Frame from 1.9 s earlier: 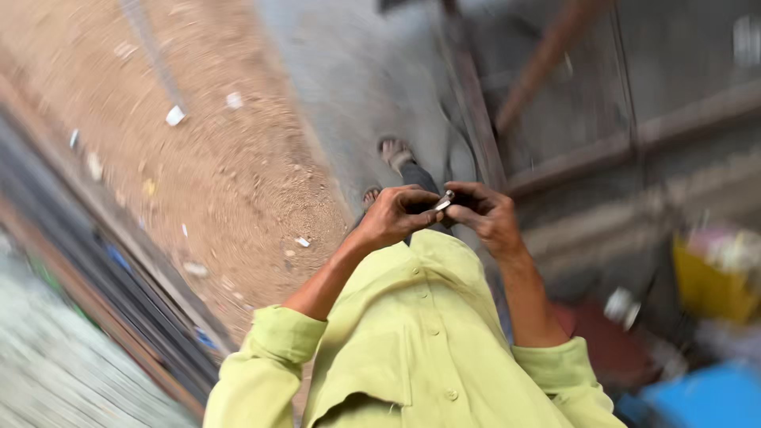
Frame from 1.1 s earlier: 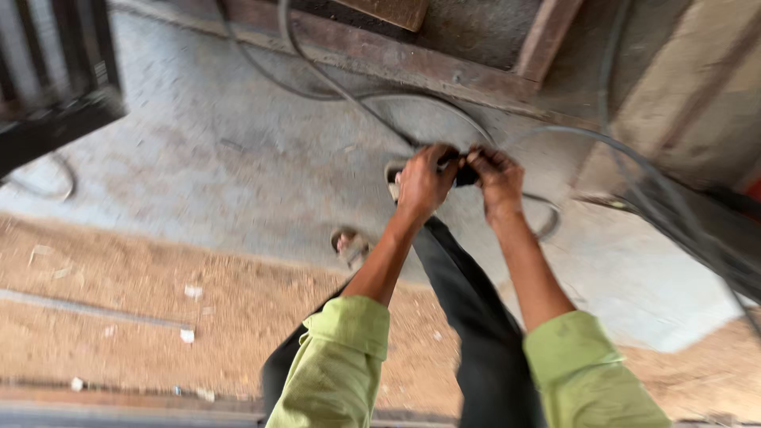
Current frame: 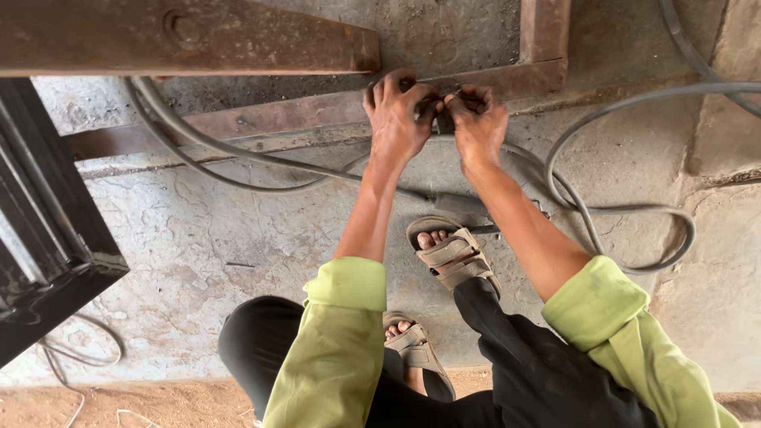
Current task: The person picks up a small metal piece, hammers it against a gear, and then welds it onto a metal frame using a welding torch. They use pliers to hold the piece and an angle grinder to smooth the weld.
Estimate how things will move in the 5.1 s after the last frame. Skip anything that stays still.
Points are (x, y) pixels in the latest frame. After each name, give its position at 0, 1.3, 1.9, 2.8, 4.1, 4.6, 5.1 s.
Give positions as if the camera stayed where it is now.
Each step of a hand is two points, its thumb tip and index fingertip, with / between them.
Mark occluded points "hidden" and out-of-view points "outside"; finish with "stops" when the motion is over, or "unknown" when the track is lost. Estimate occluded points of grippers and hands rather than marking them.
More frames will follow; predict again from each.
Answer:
left hand: (438, 106)/(434, 92) (440, 103)/(437, 96) (441, 102)/(438, 93) (429, 109)/(428, 94) (422, 101)/(416, 90) (439, 117)/(444, 128) (440, 117)/(434, 130)
right hand: (450, 99)/(462, 92) (452, 122)/(453, 125) (452, 120)/(454, 124) (451, 121)/(455, 125) (451, 121)/(452, 126) (453, 122)/(454, 129) (453, 212)/(453, 224)

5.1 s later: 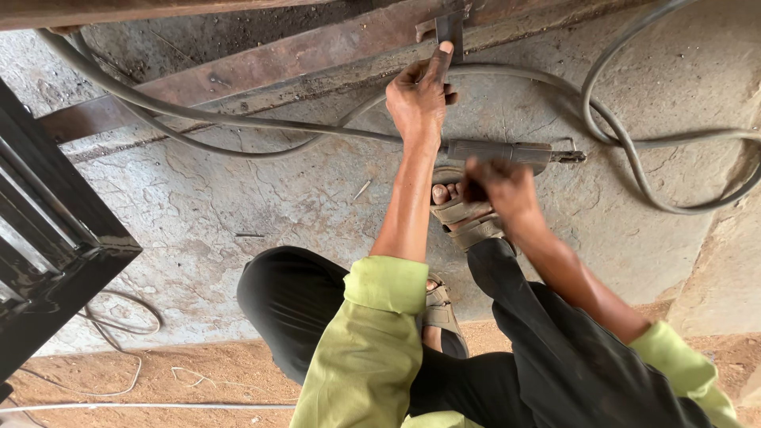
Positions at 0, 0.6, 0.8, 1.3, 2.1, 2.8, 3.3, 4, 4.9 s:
welding electrode holder with cable: (509, 152) (532, 159) (582, 186) (571, 80) (557, 86) (552, 79) (559, 76) (552, 58) (574, 70)
right hand: (467, 164)/(468, 177) (502, 151)/(507, 156) (538, 199)/(549, 177) (563, 79)/(547, 72) (543, 87)/(536, 88) (527, 84)/(541, 77) (527, 77)/(546, 77) (528, 75)/(552, 74) (561, 84)/(548, 83)

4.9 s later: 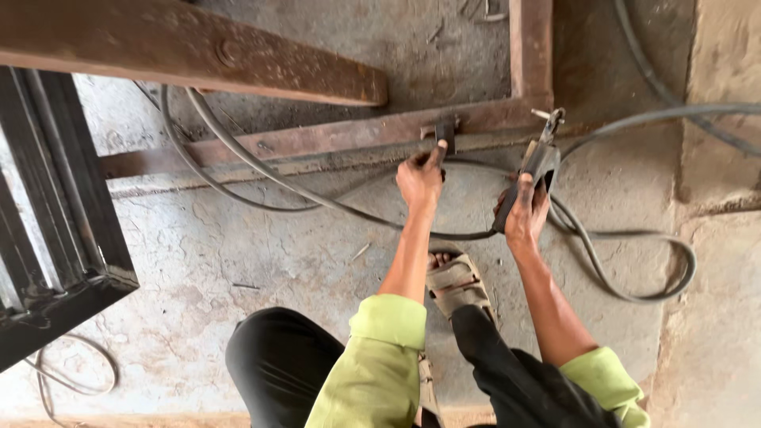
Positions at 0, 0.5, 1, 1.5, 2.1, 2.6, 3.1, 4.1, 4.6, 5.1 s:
welding electrode holder with cable: (534, 170) (530, 169) (530, 167) (525, 165) (524, 166) (523, 165) (528, 161) (516, 164) (517, 158) (520, 159)
right hand: (526, 179)/(517, 179) (526, 176)/(513, 178) (525, 172)/(514, 173) (521, 167)/(513, 169) (523, 170)/(508, 177) (519, 170)/(512, 174) (522, 165)/(509, 170) (509, 165)/(499, 177) (519, 160)/(499, 174) (511, 164)/(510, 168)

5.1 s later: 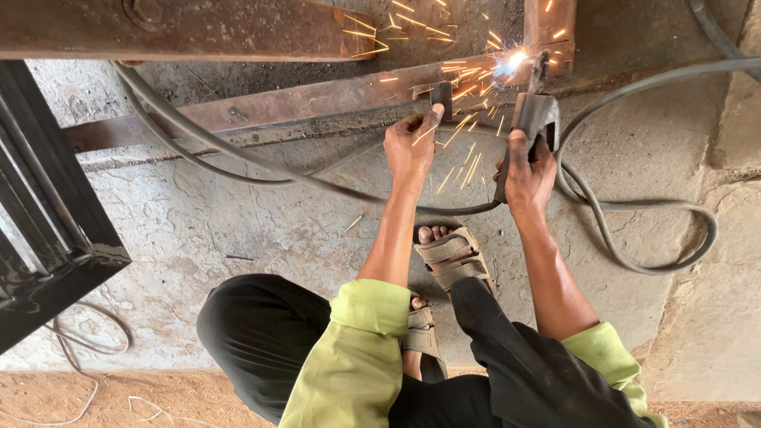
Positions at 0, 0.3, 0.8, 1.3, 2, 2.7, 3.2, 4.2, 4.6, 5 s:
welding electrode holder with cable: (528, 125) (517, 164) (519, 142) (499, 149) (495, 146) (477, 143) (476, 142) (479, 165) (506, 141) (510, 148)
left hand: (439, 105)/(434, 125) (436, 112)/(433, 131) (437, 111)/(427, 125) (436, 108)/(427, 122) (438, 109)/(434, 132) (437, 110)/(432, 129) (435, 116)/(431, 135) (438, 124)/(423, 115) (435, 110)/(427, 109) (435, 110)/(425, 116)
right hand: (517, 133)/(516, 134) (532, 137)/(517, 152) (530, 138)/(507, 142) (498, 158)/(479, 165) (492, 155)/(476, 162) (470, 154)/(466, 166) (468, 153)/(464, 166) (464, 173)/(476, 157) (497, 159)/(484, 164) (508, 166)/(491, 163)

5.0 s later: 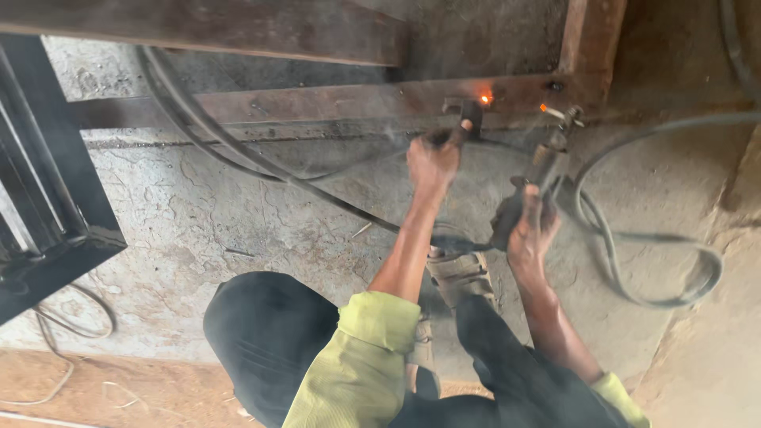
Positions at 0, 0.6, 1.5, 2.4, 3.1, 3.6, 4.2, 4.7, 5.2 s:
small flat dark metal piece: (471, 118) (471, 118) (478, 108) (483, 106) (490, 106) (483, 112) (474, 114) (472, 114) (456, 119)
welding electrode holder with cable: (539, 172) (540, 197) (518, 193) (516, 194) (532, 189) (544, 173) (543, 172) (538, 171) (523, 161)
left hand: (466, 125)/(452, 129) (468, 133)/(468, 137) (467, 130)/(473, 126) (475, 135)/(470, 130) (469, 128)/(465, 110) (472, 133)/(470, 110) (457, 115)/(458, 122) (464, 113)/(458, 134) (467, 121)/(450, 102)
right hand: (536, 191)/(516, 185) (528, 209)/(517, 200) (499, 202)/(497, 195) (490, 200)/(495, 193) (510, 194)/(515, 185) (520, 175)/(514, 189) (520, 175)/(516, 181) (513, 169)/(506, 197) (530, 167)/(521, 138)

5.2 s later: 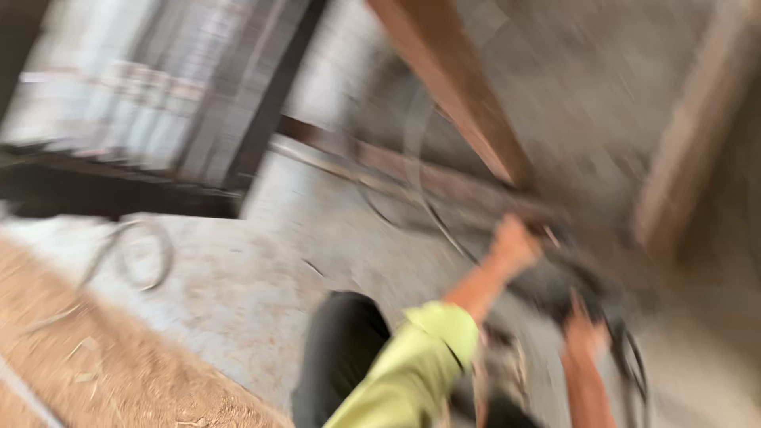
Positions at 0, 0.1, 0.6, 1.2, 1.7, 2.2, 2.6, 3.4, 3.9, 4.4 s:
welding electrode holder with cable: (577, 303) (602, 321) (609, 288) (593, 293) (587, 287) (581, 286) (578, 284) (599, 306) (577, 330) (597, 310)
red-handled pliers: hidden hidden hidden hidden hidden hidden hidden hidden outside (195, 368)
left hand: (558, 238)/(548, 222) (546, 243)/(548, 226) (553, 227)/(545, 217) (549, 233)/(539, 223) (551, 240)/(536, 231) (549, 242)/(536, 234) (549, 243)/(536, 235) (545, 221)/(520, 209) (264, 332)/(212, 264) (282, 345)/(304, 340)
right hand: (583, 310)/(579, 284) (596, 321)/(609, 310) (598, 306)/(600, 300) (580, 307)/(585, 302) (573, 303)/(587, 298) (567, 305)/(585, 298) (564, 302)/(584, 297) (590, 318)/(585, 318) (575, 308)/(579, 310) (573, 304)/(576, 325)

